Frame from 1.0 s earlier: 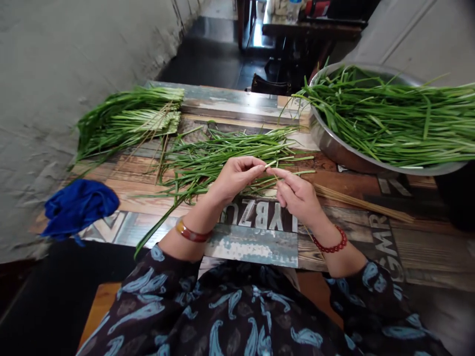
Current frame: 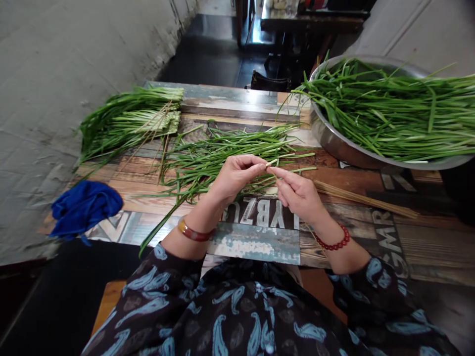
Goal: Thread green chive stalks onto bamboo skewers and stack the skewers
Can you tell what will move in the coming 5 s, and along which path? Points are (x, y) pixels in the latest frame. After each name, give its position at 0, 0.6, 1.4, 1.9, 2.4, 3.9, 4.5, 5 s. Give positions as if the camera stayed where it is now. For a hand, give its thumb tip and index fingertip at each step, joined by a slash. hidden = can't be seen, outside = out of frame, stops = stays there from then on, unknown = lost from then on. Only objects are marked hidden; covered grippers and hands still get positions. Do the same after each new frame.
small bunch of green chive stalks: (206, 184) (205, 183) (201, 189) (202, 186) (206, 187) (233, 201) (236, 197) (237, 196)
left hand: (270, 167)/(270, 170) (270, 168)/(269, 172) (273, 174)/(271, 181) (272, 171)/(269, 176) (270, 165)/(269, 165) (273, 163)/(269, 168) (269, 168)/(267, 174) (269, 168)/(264, 172)
right hand: (277, 183)/(265, 171) (275, 182)/(265, 171) (274, 181)/(270, 184) (273, 179)/(268, 185) (278, 175)/(272, 182) (281, 178)/(270, 183) (277, 180)/(266, 179) (275, 182)/(264, 179)

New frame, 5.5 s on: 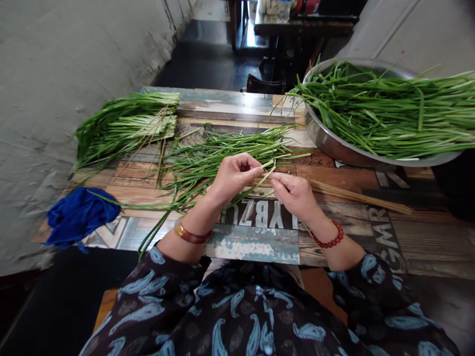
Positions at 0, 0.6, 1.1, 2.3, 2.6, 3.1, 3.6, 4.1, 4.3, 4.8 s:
small bunch of green chive stalks: (237, 196) (237, 196) (211, 197) (203, 198) (203, 194) (201, 195) (207, 193) (230, 194) stops
left hand: (267, 171)/(261, 172) (269, 175)/(260, 180) (274, 175)/(266, 186) (270, 171)/(260, 184) (266, 171)/(266, 173) (263, 166)/(263, 173) (267, 169)/(267, 174) (245, 144)/(248, 146) (248, 146)/(249, 149) (261, 157)/(258, 159)
right hand: (272, 182)/(262, 180) (271, 181)/(264, 186) (273, 178)/(274, 187) (278, 178)/(277, 183) (271, 179)/(266, 186) (269, 181)/(263, 189) (272, 181)/(266, 191) (272, 181)/(264, 189) stops

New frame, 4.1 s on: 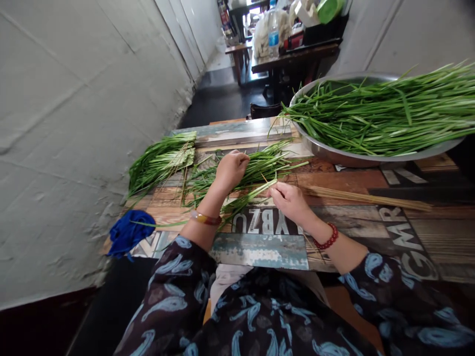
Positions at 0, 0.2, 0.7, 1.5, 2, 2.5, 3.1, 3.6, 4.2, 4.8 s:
left hand: (247, 161)/(251, 163) (251, 163)/(253, 165) (259, 171)/(257, 173) (256, 177)/(258, 179) stops

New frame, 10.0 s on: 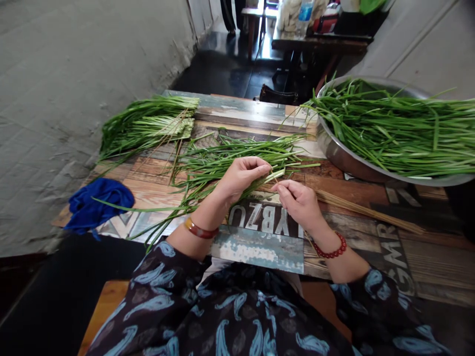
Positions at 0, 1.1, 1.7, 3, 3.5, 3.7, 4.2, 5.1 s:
bamboo skewer: (275, 178) (274, 180) (279, 168) stops
small bunch of green chive stalks: (246, 192) (216, 186) (248, 187) (249, 190) stops
left hand: (274, 168)/(270, 173) (271, 177)/(267, 184) (276, 149)/(276, 151) (280, 161)/(274, 167) (278, 162)/(275, 168) (278, 163)/(274, 169) (279, 163)/(273, 167) (278, 162)/(271, 166)

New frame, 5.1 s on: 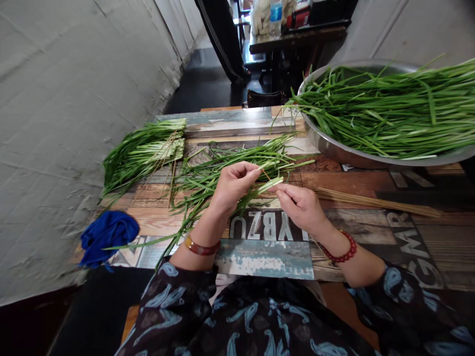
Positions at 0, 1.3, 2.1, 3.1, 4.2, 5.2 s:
bamboo skewer: (267, 177) (272, 182) (272, 188) (264, 180) (269, 181) (272, 173)
left hand: (265, 170)/(261, 174) (271, 179)/(271, 185) (274, 186)/(270, 198) (257, 174)/(258, 171) (266, 164)/(269, 165) (262, 168)/(259, 158)
right hand: (278, 193)/(266, 195) (277, 188)/(270, 195) (275, 191)/(270, 200) (275, 194)/(269, 203) (278, 196)/(270, 204) (282, 191)/(273, 199)

